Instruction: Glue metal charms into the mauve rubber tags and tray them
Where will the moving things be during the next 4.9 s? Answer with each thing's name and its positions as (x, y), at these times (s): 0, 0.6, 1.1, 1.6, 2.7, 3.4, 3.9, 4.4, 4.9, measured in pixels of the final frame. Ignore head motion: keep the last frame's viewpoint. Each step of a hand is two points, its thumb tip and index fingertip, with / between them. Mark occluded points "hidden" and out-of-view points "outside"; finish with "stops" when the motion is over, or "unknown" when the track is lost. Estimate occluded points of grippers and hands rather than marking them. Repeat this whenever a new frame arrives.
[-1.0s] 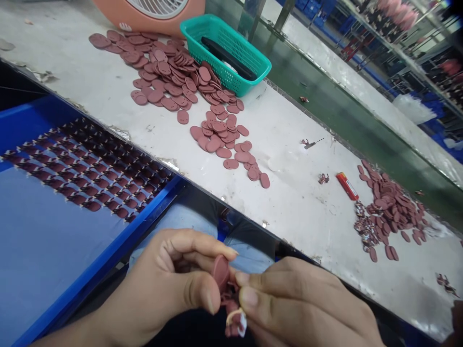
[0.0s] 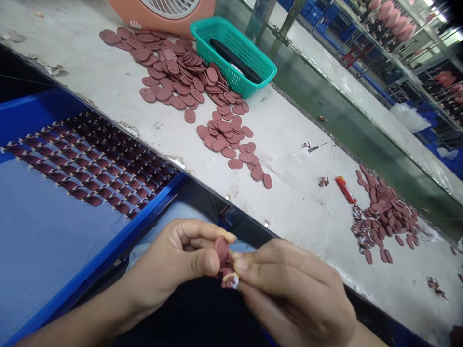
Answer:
mauve oval rubber tag: (221, 251) (222, 240) (226, 235) (223, 235) (164, 191) (96, 213) (95, 210) (99, 209) (99, 209)
small metal charm: (230, 277) (230, 249) (234, 240) (230, 243) (150, 197) (84, 213) (83, 208) (90, 207) (90, 207)
translucent glue bottle with needle tip: (293, 155) (293, 155) (293, 155) (293, 155) (293, 155) (293, 155) (293, 155) (286, 164) (297, 222)
left hand: (232, 258)/(233, 241) (229, 234)/(232, 235) (236, 233)/(234, 232) (235, 236)/(231, 230) (154, 201)/(153, 203) (99, 208)/(93, 212) (83, 214)/(102, 221) (229, 190)/(233, 165) (239, 221)/(234, 218)
right hand: (238, 274)/(233, 278) (229, 273)/(235, 236) (237, 250)/(230, 239) (235, 250)/(227, 243) (188, 231)/(183, 218) (222, 232)/(217, 227) (236, 227)/(228, 222) (276, 168)/(291, 160) (262, 224)/(273, 209)

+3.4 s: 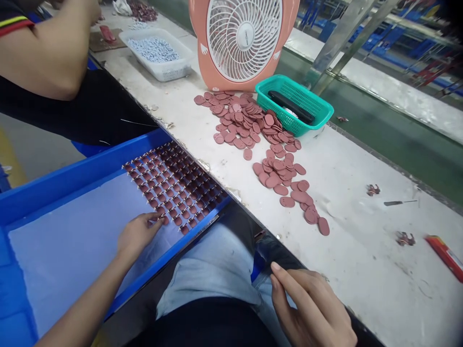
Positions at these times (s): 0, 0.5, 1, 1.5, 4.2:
small metal charm: (157, 218) (160, 215) (166, 215) stops
mauve oval rubber tag: hidden hidden hidden (304, 281) (286, 280)
translucent glue bottle with needle tip: (358, 201) (358, 201) (351, 209) (390, 301) hidden
left hand: (167, 216)/(161, 218) (159, 219)/(169, 228) (283, 229)/(290, 204) (306, 273)/(295, 265) (292, 287)/(287, 262)
right hand: (276, 274)/(275, 269) (292, 273)/(287, 266) (338, 213)/(357, 204) (335, 286)/(348, 270) unknown

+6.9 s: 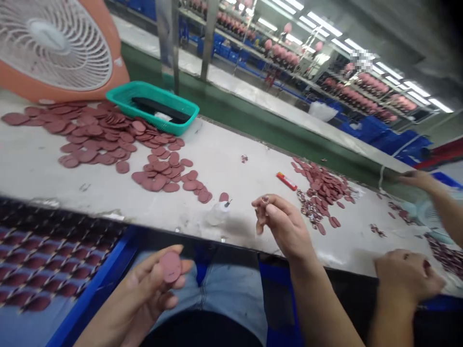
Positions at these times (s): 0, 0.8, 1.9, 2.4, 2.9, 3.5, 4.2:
mauve oval rubber tag: (171, 267) (179, 281) (167, 303) (168, 295) (159, 301) (157, 298) (157, 296)
small metal charm: (263, 200) (180, 279) (139, 325) (135, 327) (144, 325) (129, 337) (131, 327)
left hand: (176, 267)/(177, 250) (179, 272)/(193, 272) (170, 312)/(181, 293) (168, 298)/(180, 285) (156, 298)/(172, 296) (158, 297)/(167, 304) (158, 291)/(172, 289)
right hand: (262, 201)/(252, 209) (194, 283)/(186, 274) (185, 324)/(170, 320) (182, 314)/(167, 316) (171, 341)/(158, 292) (171, 321)/(159, 315) (173, 311)/(162, 307)

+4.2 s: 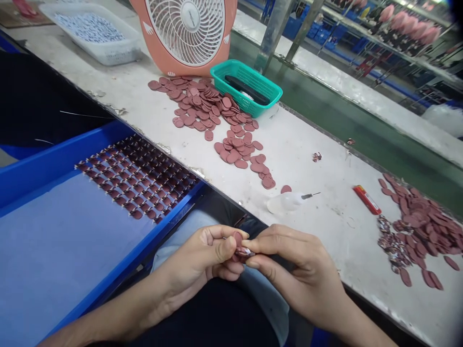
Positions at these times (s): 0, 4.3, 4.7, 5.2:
mauve oval rubber tag: (237, 242) (140, 221) (178, 205) (178, 205)
small metal charm: (244, 253) (133, 222) (174, 204) (174, 204)
translucent glue bottle with needle tip: (284, 203) (284, 203) (284, 203) (323, 226)
left hand: (244, 238)/(243, 243) (137, 220)/(136, 222) (209, 188)/(219, 180) (266, 179)/(266, 179)

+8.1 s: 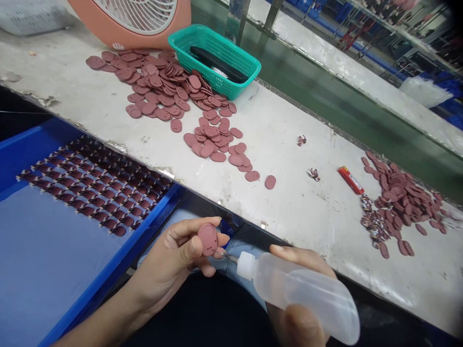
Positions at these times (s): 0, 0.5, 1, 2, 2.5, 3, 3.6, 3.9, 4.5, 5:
mauve oval rubber tag: (208, 238) (207, 241) (207, 241) hidden hidden (239, 258) (213, 248) (216, 262) (215, 264) (212, 261)
small metal charm: (302, 141) (302, 141) (302, 141) (302, 141) (304, 128) (262, 238) (258, 240) (239, 261) (226, 264) (221, 265)
translucent glue bottle with needle tip: (301, 291) (296, 290) (294, 284) (283, 199) stops
right hand: (298, 310)/(276, 251) (291, 312)/(273, 251) (280, 301)/(273, 249) (300, 194)/(304, 166) (298, 131)/(301, 126) (282, 242)/(263, 262) (259, 248)/(255, 231) (238, 278)/(240, 264) (225, 281)/(226, 266) (223, 280)/(221, 273)

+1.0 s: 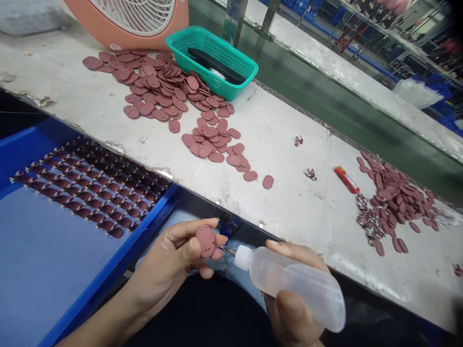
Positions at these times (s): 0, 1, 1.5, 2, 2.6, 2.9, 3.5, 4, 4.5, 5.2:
mauve oval rubber tag: (205, 241) hidden hidden (238, 256) (212, 248) (215, 261) (214, 264) (211, 261) (210, 281) (200, 265)
small metal charm: (298, 142) (298, 142) (301, 129) (260, 237) (257, 239) (238, 260) (225, 263) (220, 264) (223, 311) (209, 278)
translucent glue bottle with needle tip: (292, 281) (281, 199) stops
right hand: (278, 298)/(271, 248) (297, 193)/(301, 166) (295, 131)/(298, 126) (280, 241)/(261, 261) (257, 247)/(254, 230) (237, 277)/(239, 263) (224, 280)/(225, 265) (222, 279)/(220, 271) (226, 312)/(218, 308) (212, 292)/(202, 283)

